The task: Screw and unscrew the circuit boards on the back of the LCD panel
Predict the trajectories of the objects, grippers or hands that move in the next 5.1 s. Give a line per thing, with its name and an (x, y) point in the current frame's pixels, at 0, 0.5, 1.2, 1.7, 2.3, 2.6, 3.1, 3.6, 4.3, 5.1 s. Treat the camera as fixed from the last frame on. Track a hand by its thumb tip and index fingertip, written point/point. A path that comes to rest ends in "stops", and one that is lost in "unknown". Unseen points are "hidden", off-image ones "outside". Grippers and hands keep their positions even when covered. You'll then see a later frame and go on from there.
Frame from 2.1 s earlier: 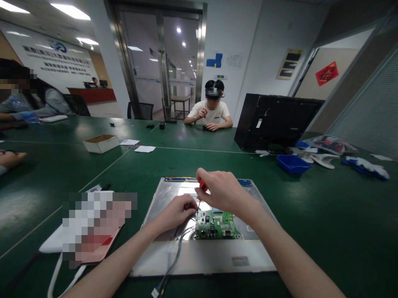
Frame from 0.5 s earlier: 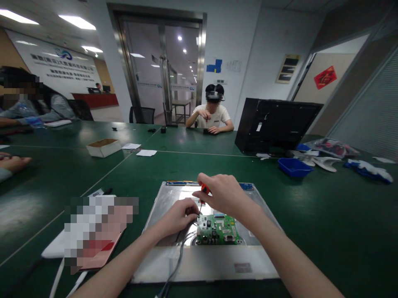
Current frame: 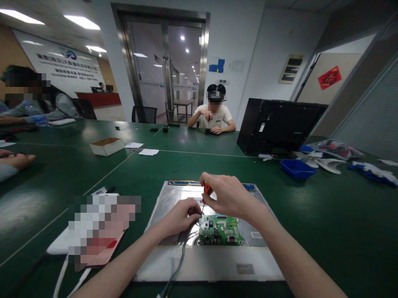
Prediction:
right hand: (205, 195)/(204, 189) (204, 195)/(204, 186) (205, 194)/(204, 186) (206, 195)/(203, 187) (203, 194)/(205, 186) (204, 197)/(204, 189) (200, 194)/(204, 188) (203, 194)/(203, 188) (212, 187)/(211, 178) (208, 190)/(205, 183)

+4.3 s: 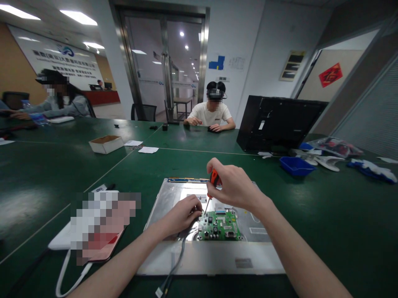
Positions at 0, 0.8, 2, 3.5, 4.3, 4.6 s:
orange and black screwdriver: (211, 188) (206, 187) (204, 188) (204, 188) (221, 184) (226, 185)
right hand: (211, 184)/(209, 174) (206, 187)/(204, 179) (200, 189)/(201, 181) (203, 189)/(201, 182) (219, 183)/(215, 175) (225, 188)/(222, 183)

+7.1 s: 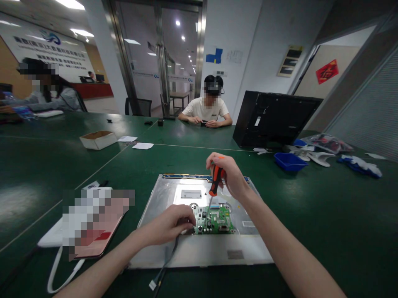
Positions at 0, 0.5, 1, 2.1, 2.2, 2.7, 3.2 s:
orange and black screwdriver: (214, 190) (211, 194) (208, 194) (205, 197) stops
right hand: (212, 160)/(209, 169) (207, 168)/(206, 177) (204, 170)/(205, 179) (200, 175)/(203, 183) (199, 176)/(202, 185) (198, 179)/(201, 186) (196, 182)/(200, 188)

